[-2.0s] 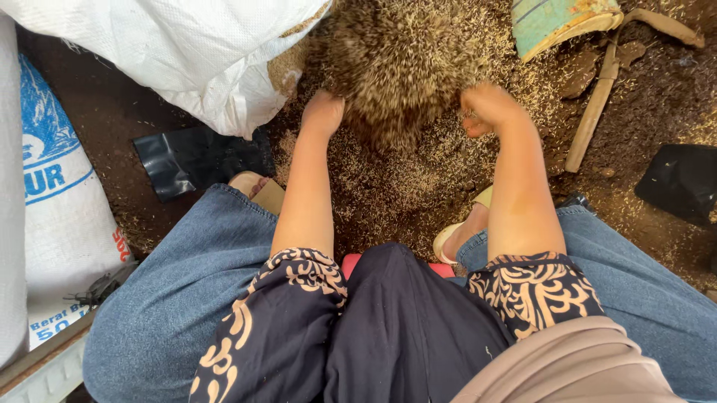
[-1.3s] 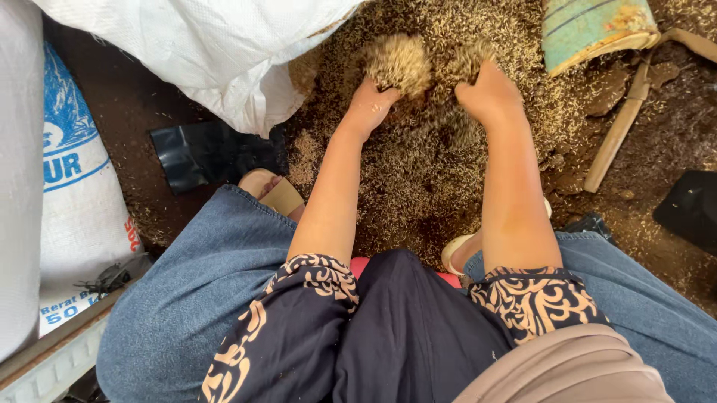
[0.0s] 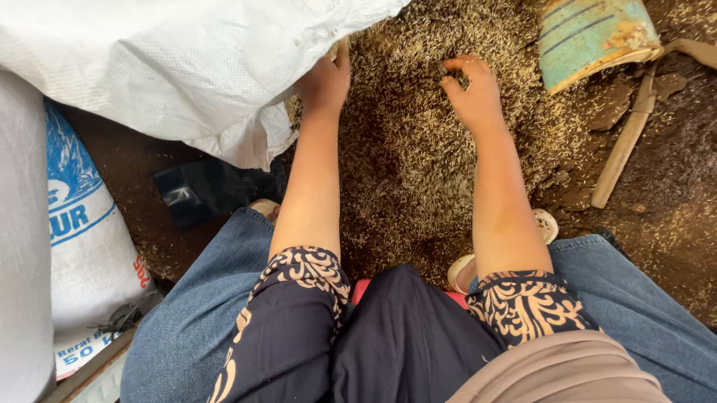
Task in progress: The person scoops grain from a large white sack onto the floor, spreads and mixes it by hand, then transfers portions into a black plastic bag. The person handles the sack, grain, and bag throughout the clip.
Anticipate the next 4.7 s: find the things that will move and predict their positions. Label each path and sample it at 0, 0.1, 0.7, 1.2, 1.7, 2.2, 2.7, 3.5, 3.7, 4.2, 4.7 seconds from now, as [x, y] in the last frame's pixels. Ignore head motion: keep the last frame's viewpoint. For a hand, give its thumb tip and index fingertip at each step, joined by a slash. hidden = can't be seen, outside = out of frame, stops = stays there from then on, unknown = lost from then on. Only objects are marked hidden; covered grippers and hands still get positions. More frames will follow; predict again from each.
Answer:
pile of grain husks mixed with soil: [431, 118] [430, 116] [418, 112] [429, 127] [429, 118] [431, 127] [423, 126] [424, 134] [424, 131] [431, 113] [434, 109]
left hand: [349, 40]/[331, 37] [366, 61]/[351, 51] [356, 88]/[350, 86] [358, 117]/[336, 113] [392, 102]/[369, 103] [349, 141]/[324, 148] [397, 121]/[381, 124] [398, 189]/[406, 196] [402, 149]/[413, 150] [352, 109]/[326, 106] [385, 105]/[381, 108]
right hand: [446, 81]/[446, 68] [448, 77]/[447, 64] [375, 93]/[377, 69] [507, 85]/[517, 81] [477, 85]/[477, 91] [485, 138]/[502, 146] [462, 117]/[461, 123] [424, 200]/[419, 196] [436, 162]/[431, 151] [506, 96]/[518, 99] [485, 82]/[481, 94]

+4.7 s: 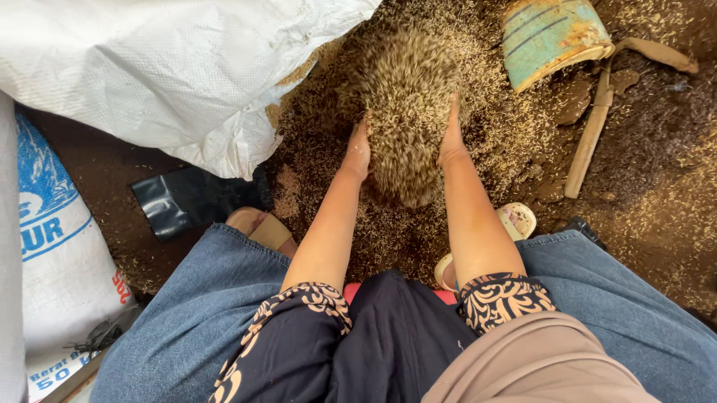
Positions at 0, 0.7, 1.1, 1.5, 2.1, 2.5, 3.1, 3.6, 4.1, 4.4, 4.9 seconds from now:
pile of grain husks mixed with soil: [409, 118] [415, 125] [413, 125] [415, 132] [410, 123] [419, 130] [409, 126] [405, 133] [400, 129] [404, 124] [403, 131]
left hand: [361, 115]/[359, 118] [346, 104]/[321, 114] [362, 97]/[358, 112] [334, 95]/[313, 115] [345, 92]/[343, 102] [348, 90]/[337, 95] [344, 88]/[346, 102] [348, 90]/[335, 75] [335, 100]/[312, 104] [367, 97]/[374, 93] [359, 123]/[342, 105]
right hand: [455, 90]/[453, 101] [469, 41]/[475, 51] [446, 58]/[452, 65] [464, 12]/[468, 15] [421, 30]/[431, 40] [470, 24]/[469, 32] [423, 57]/[438, 66] [370, 63]/[365, 61] [363, 59]/[395, 21] [382, 86]/[385, 67] [407, 94]/[412, 75]

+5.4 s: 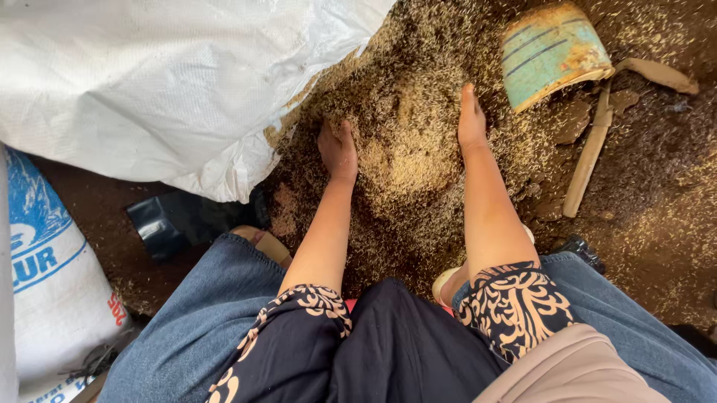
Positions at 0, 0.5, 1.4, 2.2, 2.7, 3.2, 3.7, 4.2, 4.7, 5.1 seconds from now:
left hand: [345, 119]/[325, 116] [352, 100]/[351, 108] [352, 76]/[353, 82] [361, 90]/[333, 96] [346, 74]/[352, 76] [342, 105]/[358, 103] [336, 106]/[320, 98] [398, 96]/[400, 80] [329, 87]/[306, 70] [375, 107]/[362, 86]
right hand: [469, 83]/[470, 87] [468, 52]/[474, 56] [433, 40]/[437, 45] [415, 53]/[437, 56] [424, 56]/[434, 56] [401, 205]/[384, 178] [416, 89]/[413, 66] [428, 90]/[418, 77] [352, 65]/[339, 51] [385, 78]/[384, 59]

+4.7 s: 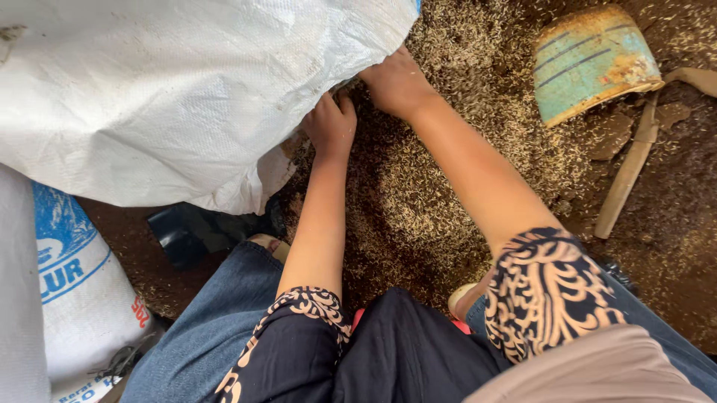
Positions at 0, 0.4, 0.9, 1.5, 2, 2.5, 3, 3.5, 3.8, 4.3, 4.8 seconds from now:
pile of grain husks mixed with soil: [426, 157] [428, 156] [427, 141] [434, 142] [431, 150] [431, 151] [428, 145] [428, 135] [427, 144] [423, 140] [431, 137]
left hand: [347, 93]/[324, 76] [396, 116]/[382, 93] [365, 98]/[355, 115] [380, 101]/[371, 108] [380, 93]/[344, 97] [389, 102]/[366, 105] [437, 184]/[415, 129] [402, 156]/[390, 118] [357, 113]/[321, 114] [376, 98]/[359, 105] [352, 113]/[350, 107]
right hand: [373, 72]/[360, 57] [407, 85]/[406, 65] [438, 46]/[467, 46] [451, 84]/[458, 69] [426, 45]/[452, 38] [413, 95]/[441, 63] [436, 177]/[434, 128] [443, 140]/[430, 105] [449, 81]/[465, 46] [428, 64]/[451, 63] [438, 185]/[442, 167]

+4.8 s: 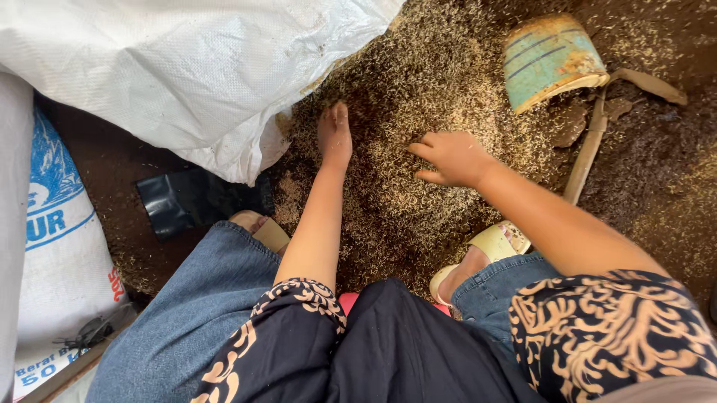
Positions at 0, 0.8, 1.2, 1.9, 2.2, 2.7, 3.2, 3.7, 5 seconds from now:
flat stack of black plastic bags: [202, 199] [202, 199] [202, 199] [202, 199] [202, 199] [202, 199] [202, 199] [202, 192] [405, 109]
pile of grain husks mixed with soil: [414, 129] [414, 164] [410, 169] [411, 156] [410, 135] [397, 145] [398, 142] [391, 142] [463, 206]
left hand: [343, 103]/[341, 103] [370, 132]/[363, 117] [380, 157]/[372, 140] [325, 178]/[318, 172] [320, 177]/[311, 169] [314, 168]/[306, 159] [254, 177]/[245, 175] [192, 203]/[189, 222] [341, 152]/[300, 136]
right hand: [421, 171]/[425, 154] [420, 104]/[404, 99] [433, 110]/[429, 106] [367, 222]/[365, 215] [345, 186]/[327, 172] [444, 95]/[429, 80] [435, 85]/[456, 67] [386, 116]/[389, 98] [421, 117]/[417, 107]

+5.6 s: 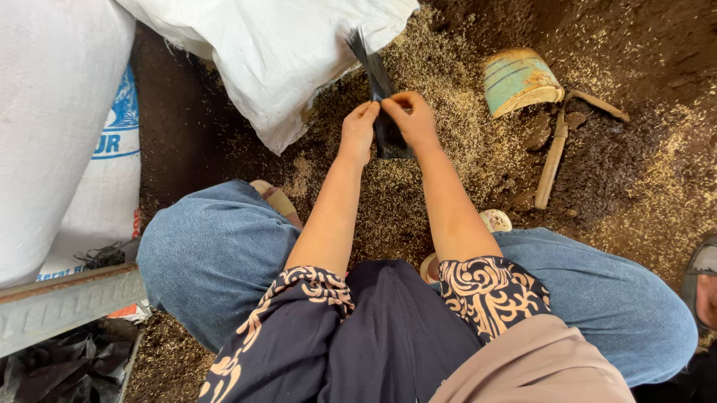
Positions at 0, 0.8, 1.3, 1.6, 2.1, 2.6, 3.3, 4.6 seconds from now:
flat stack of black plastic bags: [381, 95] [390, 102] [398, 98] [415, 115] [392, 104] [326, 123] [284, 140] [284, 140]
single black plastic bag: hidden hidden hidden [429, 84] [505, 84] [462, 70] [416, 105] [450, 87]
left hand: [375, 103]/[381, 101] [382, 113]/[382, 110] [401, 118]/[397, 122] [408, 114]/[406, 118] [385, 92]/[388, 96] [303, 131]/[301, 125] [364, 75]/[376, 81] [443, 80]/[445, 79]
right hand: [392, 106]/[403, 98] [401, 116]/[396, 112] [408, 89]/[416, 100] [446, 74]/[451, 86] [541, 81]/[532, 96] [498, 72]/[495, 83] [438, 88]/[436, 82] [461, 86]/[463, 75]

